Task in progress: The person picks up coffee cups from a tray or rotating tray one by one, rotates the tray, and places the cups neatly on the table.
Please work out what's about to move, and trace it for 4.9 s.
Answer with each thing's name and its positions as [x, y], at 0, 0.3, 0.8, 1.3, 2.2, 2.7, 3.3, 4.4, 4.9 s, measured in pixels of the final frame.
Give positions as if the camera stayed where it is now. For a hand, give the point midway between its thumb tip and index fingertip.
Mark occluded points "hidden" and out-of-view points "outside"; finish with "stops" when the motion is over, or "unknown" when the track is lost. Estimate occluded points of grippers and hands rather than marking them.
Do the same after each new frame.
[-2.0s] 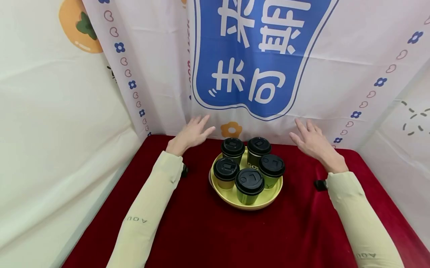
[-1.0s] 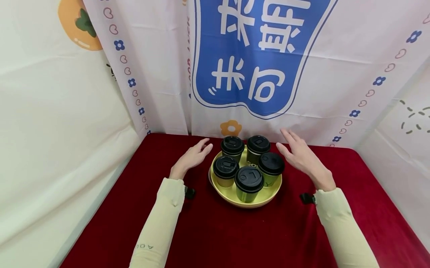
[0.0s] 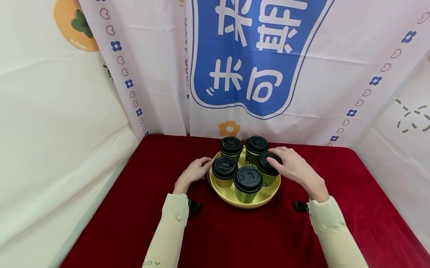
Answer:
green paper coffee cup with black lid: [269, 169] [268, 169] [268, 170] [268, 170] [272, 159] [295, 155] [323, 159] [354, 165] [354, 166]
right hand: [263, 156] [261, 158] [257, 160] [256, 161] [263, 148] [287, 143] [317, 145] [352, 153] [353, 154]

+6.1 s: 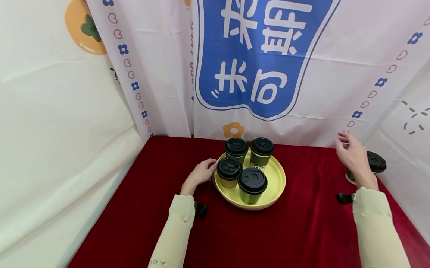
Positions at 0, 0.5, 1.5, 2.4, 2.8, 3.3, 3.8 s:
right hand: [330, 136] [301, 147] [272, 163] stops

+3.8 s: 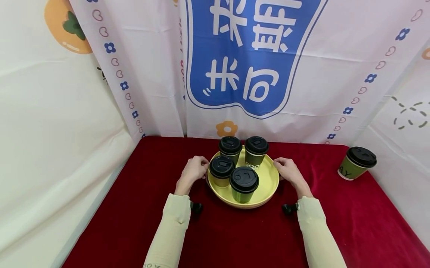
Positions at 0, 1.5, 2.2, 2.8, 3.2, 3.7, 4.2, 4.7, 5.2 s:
left hand: [204, 165] [199, 164] [208, 189] [215, 196] [214, 196] [211, 193] [206, 186] [210, 199] [235, 207]

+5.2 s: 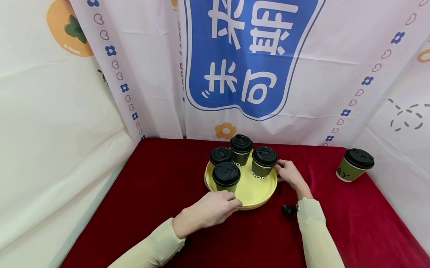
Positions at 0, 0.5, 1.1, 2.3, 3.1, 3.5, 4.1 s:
left hand: [233, 208] [238, 206] [235, 206] [220, 201] [241, 206] [238, 207] [231, 199]

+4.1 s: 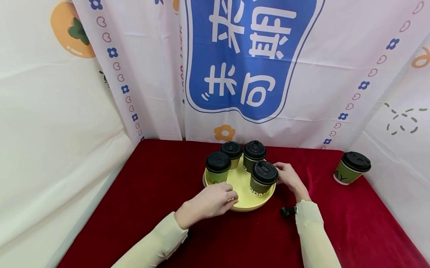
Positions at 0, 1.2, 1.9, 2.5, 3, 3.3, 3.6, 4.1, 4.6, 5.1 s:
left hand: [230, 200] [197, 155] [200, 167] stops
right hand: [264, 168] [264, 168] [264, 168] [272, 165] [281, 155] [274, 156] [262, 161] [249, 170] [247, 173] [254, 167]

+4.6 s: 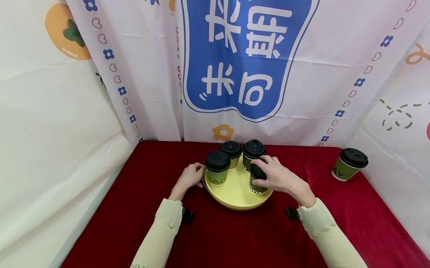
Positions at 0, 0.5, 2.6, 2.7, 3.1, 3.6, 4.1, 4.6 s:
black paper coffee cup with white lettering: [260, 178] [264, 174] [368, 191] [369, 191] [368, 192] [372, 191] stops
right hand: [246, 172] [253, 166] [363, 175] [363, 175] [364, 171] [353, 151] [313, 149] [276, 156]

